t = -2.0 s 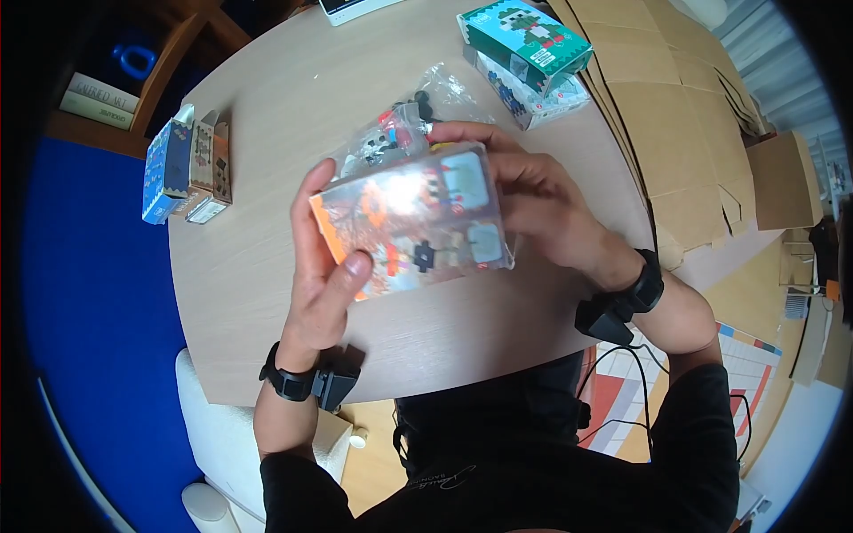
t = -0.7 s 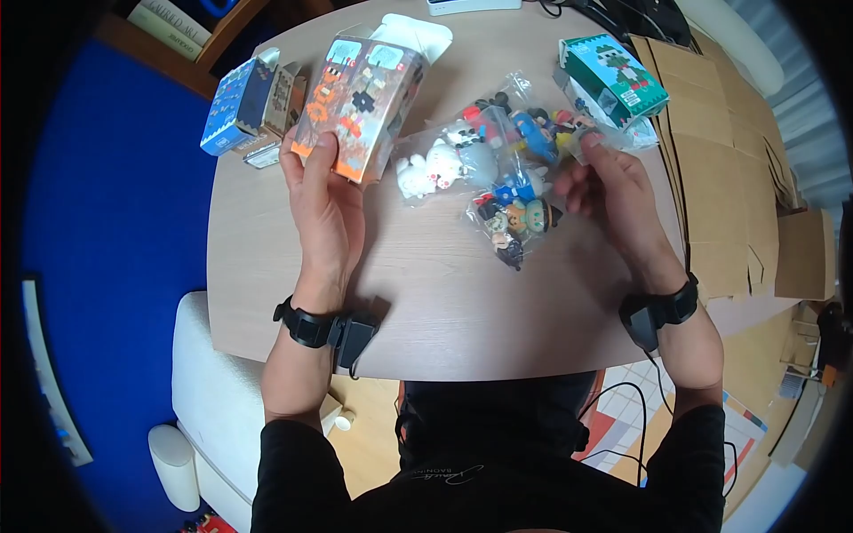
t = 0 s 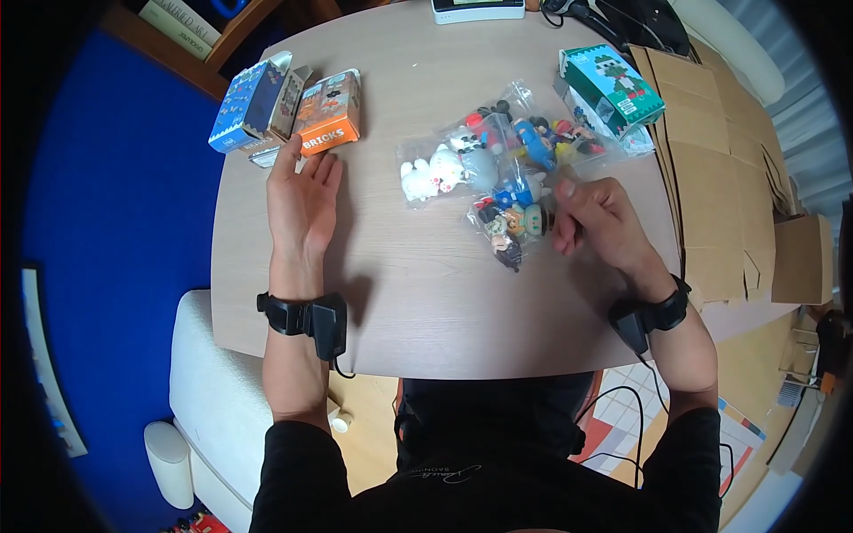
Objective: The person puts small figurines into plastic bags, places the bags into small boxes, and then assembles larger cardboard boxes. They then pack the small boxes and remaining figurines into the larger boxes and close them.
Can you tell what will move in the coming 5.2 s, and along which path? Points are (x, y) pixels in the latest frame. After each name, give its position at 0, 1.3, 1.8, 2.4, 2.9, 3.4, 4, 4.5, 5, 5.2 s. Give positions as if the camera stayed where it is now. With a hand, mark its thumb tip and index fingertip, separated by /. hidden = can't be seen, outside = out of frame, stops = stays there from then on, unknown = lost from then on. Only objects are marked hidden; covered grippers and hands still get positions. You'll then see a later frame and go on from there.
blue patterned box: (249, 105) (319, 91) stops
green bricks box: (610, 88) (615, 89) (623, 73) (508, 192) (520, 201) (539, 205) (520, 208) (584, 142) (612, 115) (605, 120)
clear bag for Minnie, black-haired and blue figurines: (557, 141) (536, 126) stops
clear bag of red, white and dark figurines: hidden hidden hidden hidden hidden (490, 212) (467, 175) (446, 144) (396, 121) (399, 125)
left hand: (294, 138)/(304, 140) (337, 123)/(292, 108) (427, 147)/(445, 138) (453, 205)/(458, 160) (442, 204)/(454, 160) (438, 208)/(450, 178) (458, 230)/(458, 213) (365, 141)/(389, 144) (333, 137)/(359, 123) (344, 134)/(357, 125)
right hand: (559, 185)/(564, 239) (613, 130)/(641, 100) (632, 124)/(656, 97) (563, 240)/(581, 120) (574, 185)/(558, 130) (605, 163)/(556, 128) (575, 196)/(565, 134) (650, 132)/(613, 107) (671, 125)/(627, 110) (667, 126)/(623, 113)

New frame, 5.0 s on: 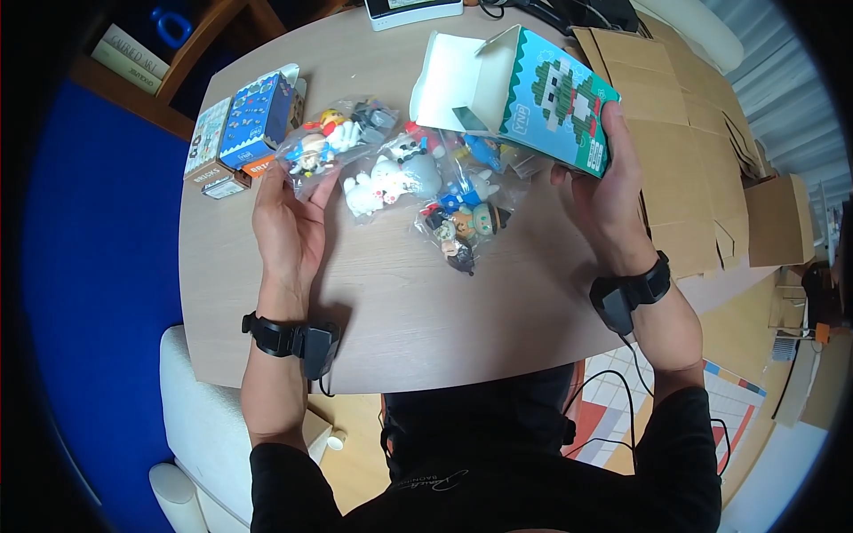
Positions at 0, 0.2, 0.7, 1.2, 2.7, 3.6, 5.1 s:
green bricks box: (549, 100) (542, 106) (542, 111) (458, 164) (202, 130) (191, 135) (191, 135)
grey bricks box: (546, 100) (546, 100) (546, 100) (546, 100) (544, 96) (556, 65) (503, 114)
clear bag of red, white and dark figurines: (333, 137) (338, 140) (356, 138) stops
left hand: (273, 163)/(297, 144) (285, 158)/(298, 146) (344, 170)/(323, 140) (434, 268)/(401, 156) (219, 145)/(177, 148) (381, 178)/(403, 158) (293, 166)/(322, 142)
right hand: (617, 103)/(568, 93) (611, 104)/(564, 97) (612, 108)/(574, 96) (501, 209)/(540, 197) (555, 120)/(569, 96) (575, 128)/(592, 61) (544, 180)/(559, 91)

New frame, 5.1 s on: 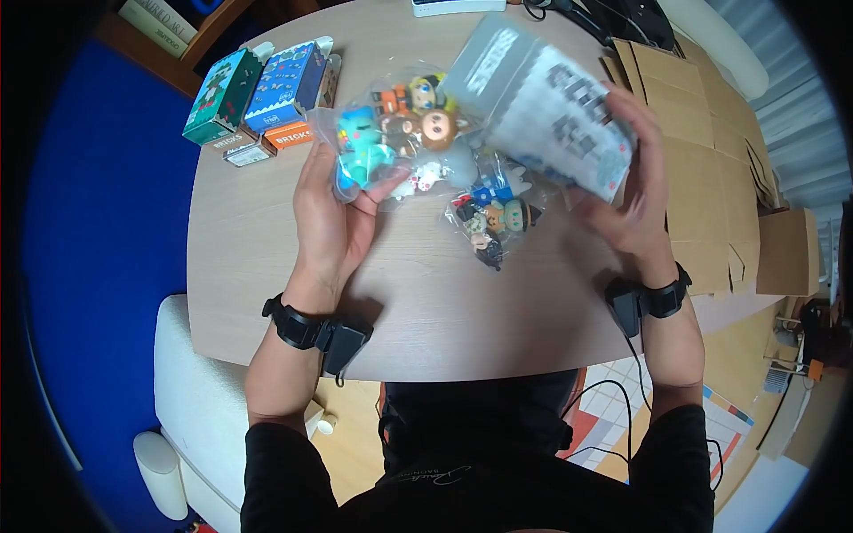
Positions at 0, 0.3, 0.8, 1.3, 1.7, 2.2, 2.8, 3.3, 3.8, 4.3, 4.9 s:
grey bricks box: (549, 113) (564, 94) (514, 120) (508, 187) (303, 67) (276, 73) stops
clear bag for Minnie, black-haired and blue figurines: (534, 138) (534, 138) (534, 138) (534, 138) (534, 138) (534, 138) (540, 145) (596, 113) (573, 119) (507, 203) (462, 170)
clear bag of red, white and dark figurines: (387, 120) (387, 120) (387, 120) (387, 120) (387, 120) (387, 120) (387, 120) (387, 120) (406, 110) (422, 107) (422, 107)
clear bag for pony, brown and yellow-haired figurines: (393, 131) (440, 157) (435, 179) (435, 179) (435, 179) (435, 179) (443, 182) (503, 144) (546, 131) stops
clear bag of white and grey figurines: (437, 173) (437, 173) (437, 173) (437, 173) (437, 173) (437, 173) (437, 173) (524, 91) (522, 88) stops
clear bag of witch-hat figurines: (492, 217) (492, 217) (492, 217) (492, 217) (492, 217) (492, 217) (492, 217) (551, 198) (558, 200) stops
Minnie Mouse figurine: (552, 133) (552, 133) (552, 133) (552, 133) (552, 133) (552, 133) (562, 143) (610, 115) (601, 125) (527, 194) (474, 154)
black-haired figurine on yellow cloud: (537, 141) (537, 141) (537, 141) (537, 141) (537, 141) (537, 143) (536, 144) (585, 109) (562, 114) (487, 210) (440, 183)
blue hooded figurine: (515, 139) (515, 139) (515, 139) (515, 139) (515, 139) (515, 139) (515, 140) (575, 109) (542, 112) (468, 226) (428, 203)
teal pony figurine: (360, 149) (425, 165) (400, 199) (400, 199) (400, 199) (400, 199) (417, 208) (484, 164) (518, 146) stops
brown bunny-eared figurine: (426, 131) (474, 166) (460, 197) (460, 197) (460, 197) (460, 197) (465, 194) (533, 155) (551, 147) (566, 141) (566, 141)
left hand: (329, 138)/(361, 117) (386, 151)/(408, 130) (451, 212)/(452, 186) (483, 243)/(488, 184) (250, 113)/(285, 110) (238, 118)/(257, 120) (408, 210)/(387, 204) (486, 152)/(458, 157) (413, 123)/(395, 102) (478, 190)/(486, 168) (421, 171)/(431, 157)
right hand: (583, 182)/(609, 99) (584, 172)/(621, 92) (534, 221)/(587, 120) (542, 283)/(507, 194) (529, 246)/(514, 165) (551, 212)/(543, 146) (553, 172)/(573, 147) (599, 134)/(618, 115) (589, 160)/(608, 106) (541, 227)/(531, 149) (554, 175)/(549, 165)

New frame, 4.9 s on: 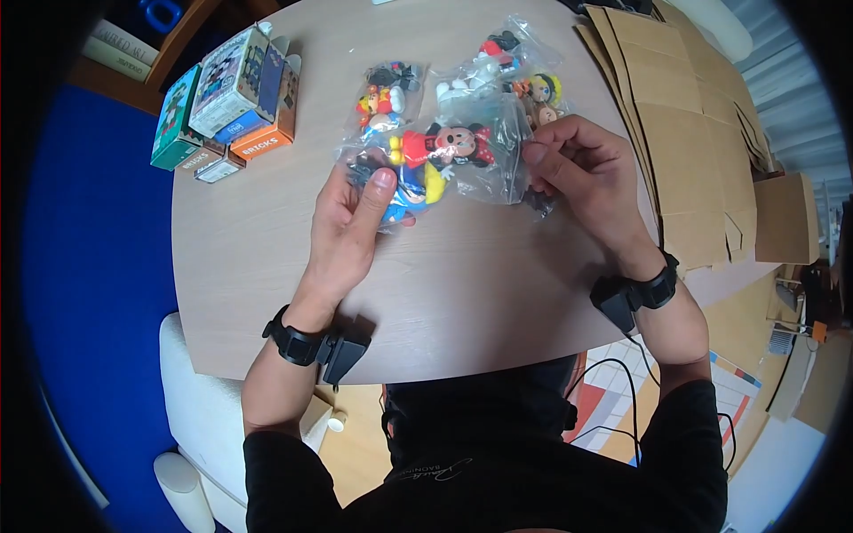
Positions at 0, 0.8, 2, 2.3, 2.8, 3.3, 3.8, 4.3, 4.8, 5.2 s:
clear bag for Minnie, black-haired and blue figurines: (429, 163) (433, 221) (308, 144) (371, 160) (413, 187) (329, 132) (349, 149) (391, 198) (400, 203) (396, 194)
Minnie Mouse figurine: (440, 144) (456, 197) (408, 117) stops
black-haired figurine on yellow cloud: (407, 180) (438, 236) (318, 140) (374, 165) (422, 179) (476, 86) (428, 110) stops
blue hooded figurine: (396, 203) (428, 260) (317, 175) (360, 202) (401, 215) (312, 162) (337, 182) (380, 215) (395, 221) (390, 213)
left hand: (383, 171)/(395, 152) (432, 250)/(432, 200) (263, 153)/(296, 125) (326, 169)/(359, 147) (392, 191)/(398, 173) (256, 134)/(286, 132) (273, 146)/(313, 141) (341, 171)/(371, 172) (368, 180)/(391, 176) (335, 165)/(372, 159)
right hand: (530, 159)/(522, 148) (499, 209)/(486, 196) (446, 93)/(436, 93) (469, 135)/(441, 115) (449, 212)/(425, 167) (488, 116)/(487, 106) (470, 131)/(438, 111) (428, 236)/(411, 200) (421, 247)/(401, 196) (433, 236)/(421, 196)

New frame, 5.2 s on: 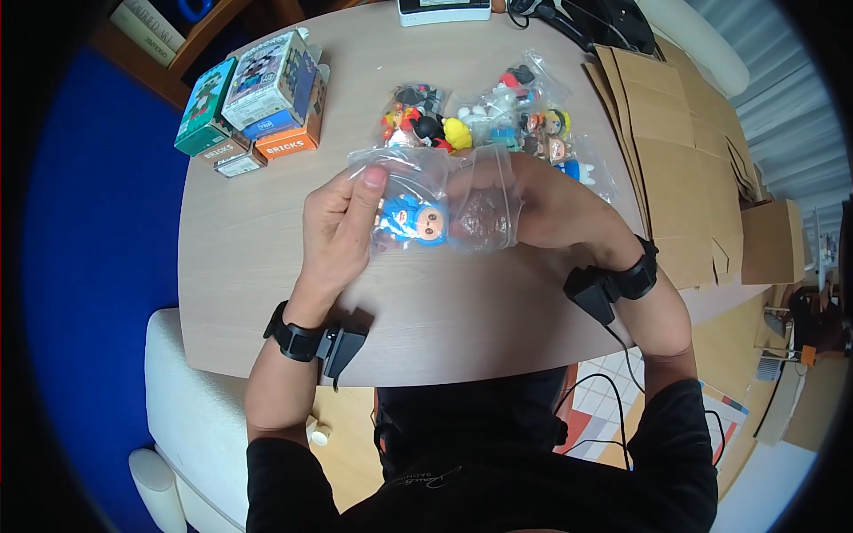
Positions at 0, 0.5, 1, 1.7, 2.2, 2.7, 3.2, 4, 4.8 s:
clear bag for Minnie, black-haired and blue figurines: (435, 200) (425, 171) (370, 116) (330, 165) (359, 163) (328, 226) (307, 202) (288, 210) (288, 210)
clear bag for pony, brown and yellow-haired figurines: (530, 135) (530, 135) (530, 135) (530, 135) (530, 135) (530, 135) (530, 135) (530, 135) (545, 125)
blue hooded figurine: (413, 221) (440, 177) (480, 111) stops
teal pony figurine: (504, 136) (504, 136) (504, 136) (504, 136) (504, 136) (504, 136) (504, 136) (504, 136) (523, 136)
left hand: (378, 169)/(405, 169) (341, 150)/(375, 146) (281, 134)/(316, 136) (256, 197)/(243, 162) (383, 221)/(352, 163) (335, 248)/(295, 203) (301, 188)/(267, 169) (225, 177)/(204, 160) unknown
right hand: (460, 241)/(449, 206) (492, 176)/(482, 170) (523, 108)/(513, 101) (563, 102)/(554, 71) (589, 106)/(578, 74) (584, 113)/(581, 86) (574, 119)/(571, 95) (569, 121)/(579, 102) unknown

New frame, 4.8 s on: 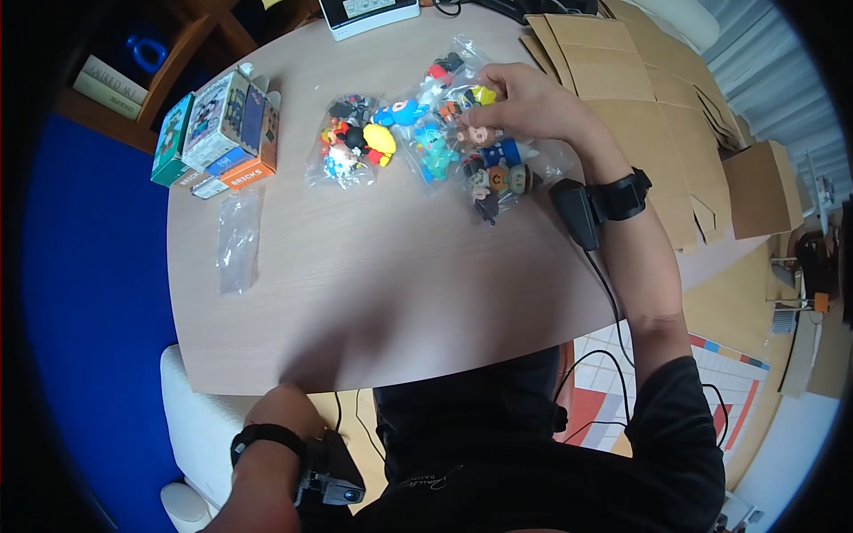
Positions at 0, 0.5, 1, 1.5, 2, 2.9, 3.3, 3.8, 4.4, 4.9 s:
clear bag for pony, brown and yellow-haired figurines: (461, 115) (465, 99) (460, 81) (452, 53) (442, 50) (461, 29) (446, 44) (423, 76) (462, 43) (450, 63)
teal pony figurine: (443, 134) (448, 124) (433, 107) (409, 81) (398, 81) (334, 109) (359, 136) stops
brown bunny-eared figurine: (481, 120) (480, 110) (478, 91) (474, 61) (469, 55) (481, 37) (456, 56) (425, 97) (325, 100) hidden

